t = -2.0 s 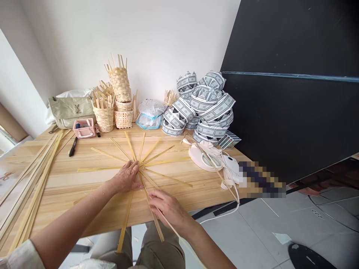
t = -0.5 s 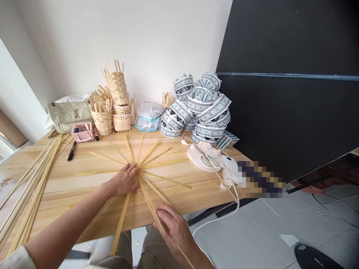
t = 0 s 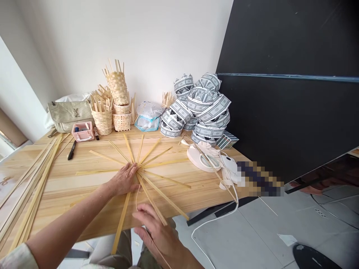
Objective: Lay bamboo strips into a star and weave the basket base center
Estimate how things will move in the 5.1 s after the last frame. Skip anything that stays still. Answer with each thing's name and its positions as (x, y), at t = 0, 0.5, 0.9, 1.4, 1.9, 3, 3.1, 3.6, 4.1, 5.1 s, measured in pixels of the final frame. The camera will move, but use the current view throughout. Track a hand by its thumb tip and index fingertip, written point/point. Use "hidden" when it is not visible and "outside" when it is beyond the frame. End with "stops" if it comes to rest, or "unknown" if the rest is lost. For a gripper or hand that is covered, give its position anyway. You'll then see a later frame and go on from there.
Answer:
thin bamboo weaving strip: (147, 232) (133, 229) (123, 220) (95, 218) (95, 210) (99, 223) (126, 220) (123, 220) (116, 216) (120, 220)
left hand: (140, 185)/(139, 168) (138, 180)/(140, 170) (136, 179)/(140, 170) (137, 179)/(139, 170) (133, 178)/(137, 169) (129, 176)/(136, 170) stops
right hand: (137, 228)/(132, 218) (128, 235)/(124, 205) (136, 249)/(119, 212) (155, 189)/(149, 187) (152, 194)/(144, 189) (150, 179)/(142, 174) (151, 180)/(143, 174) (147, 182)/(142, 177) (154, 178)/(154, 177) (141, 175)/(139, 165)

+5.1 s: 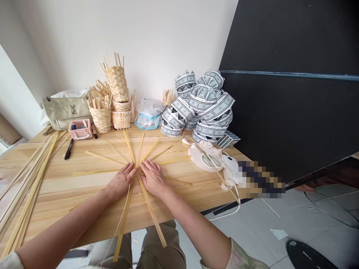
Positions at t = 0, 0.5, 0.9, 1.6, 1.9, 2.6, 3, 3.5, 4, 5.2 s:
thin bamboo weaving strip: (119, 223) (113, 221) (139, 225) (64, 203) (62, 188) (61, 194) (86, 220) (80, 202) (83, 231) (99, 249)
left hand: (128, 179)/(138, 170) (129, 177)/(136, 173) (129, 178)/(135, 172) (129, 176)/(136, 174) (131, 176)/(138, 172) (134, 176)/(137, 177) (141, 179)/(139, 176) (130, 181)/(135, 179) (123, 182)/(135, 179) (122, 181)/(133, 181)

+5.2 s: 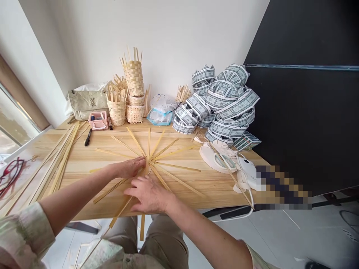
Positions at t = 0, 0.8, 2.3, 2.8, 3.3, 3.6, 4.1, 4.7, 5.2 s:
thin bamboo weaving strip: (113, 222) (118, 223) (153, 207) (157, 208) (163, 208) (149, 208) (162, 207) (170, 209) (164, 214)
left hand: (134, 169)/(144, 170) (134, 172)/(144, 170) (145, 171)/(148, 164) (145, 169)/(149, 164) (146, 171)/(149, 167) (146, 171)/(148, 164) (146, 172)/(149, 168) stops
right hand: (131, 208)/(127, 194) (120, 203)/(123, 203) (146, 182)/(145, 168) (148, 180)/(147, 174) (152, 183)/(152, 175) (151, 173)/(153, 175) (157, 175)/(155, 178) (165, 180)/(161, 181) (161, 183)/(157, 181)

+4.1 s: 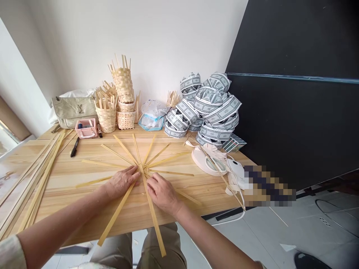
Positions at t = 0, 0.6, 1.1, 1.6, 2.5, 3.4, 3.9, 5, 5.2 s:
thin bamboo weaving strip: (156, 220) (165, 222) (159, 228) (160, 226) (164, 224) stops
left hand: (139, 182)/(142, 177) (137, 181)/(144, 174) (138, 181)/(143, 174) (139, 181)/(142, 177) (139, 181)/(144, 176) (138, 181)/(145, 176) (137, 181)/(144, 176) (132, 181)/(144, 174) (128, 181)/(143, 174)
right hand: (150, 185)/(148, 188) (159, 189)/(154, 191) (155, 193)/(151, 191) (164, 209)/(160, 209) (179, 215)/(169, 210) (184, 209)/(181, 213) (187, 201)/(190, 213) (165, 185)/(164, 174) (164, 185)/(161, 180)

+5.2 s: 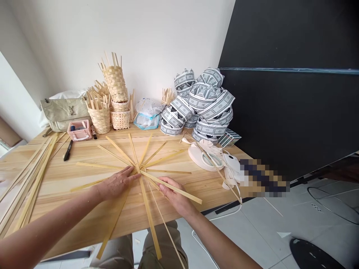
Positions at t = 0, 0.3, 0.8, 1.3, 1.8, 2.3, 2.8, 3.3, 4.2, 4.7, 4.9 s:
thin bamboo weaving strip: (165, 223) (165, 224) (163, 225) (177, 215) (184, 210) (179, 194) (172, 212) (134, 221) (143, 223) (144, 221) (135, 221)
left hand: (125, 182)/(140, 174) (136, 179)/(142, 171) (144, 184)/(145, 173) (144, 184)/(145, 174) (144, 184)/(145, 176) (141, 185)/(145, 176) (142, 185)/(143, 174) (135, 181)/(138, 179) (134, 178)/(139, 178) stops
right hand: (161, 184)/(157, 179) (158, 183)/(155, 177) (152, 202)/(150, 192) (166, 196)/(159, 195) (167, 194)/(163, 196) (172, 187)/(167, 188) (162, 195)/(159, 198) (135, 194)/(137, 199) (145, 174)/(145, 172) stops

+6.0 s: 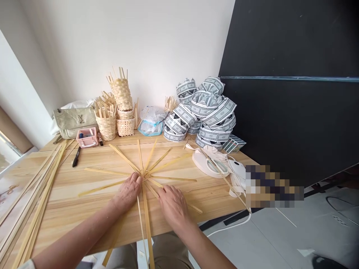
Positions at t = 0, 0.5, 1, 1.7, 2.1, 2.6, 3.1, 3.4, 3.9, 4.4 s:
thin bamboo weaving strip: (141, 224) (139, 225) (139, 229) (137, 231) (136, 231) (137, 233) (134, 233) stops
right hand: (162, 193)/(158, 195) (160, 206)/(154, 205) (159, 208)/(154, 204) (168, 197)/(162, 197) (163, 199)/(157, 200) (148, 188)/(143, 187) (154, 197)/(147, 199) (166, 202)/(159, 199) (159, 204)/(153, 203) (168, 204)/(160, 202)

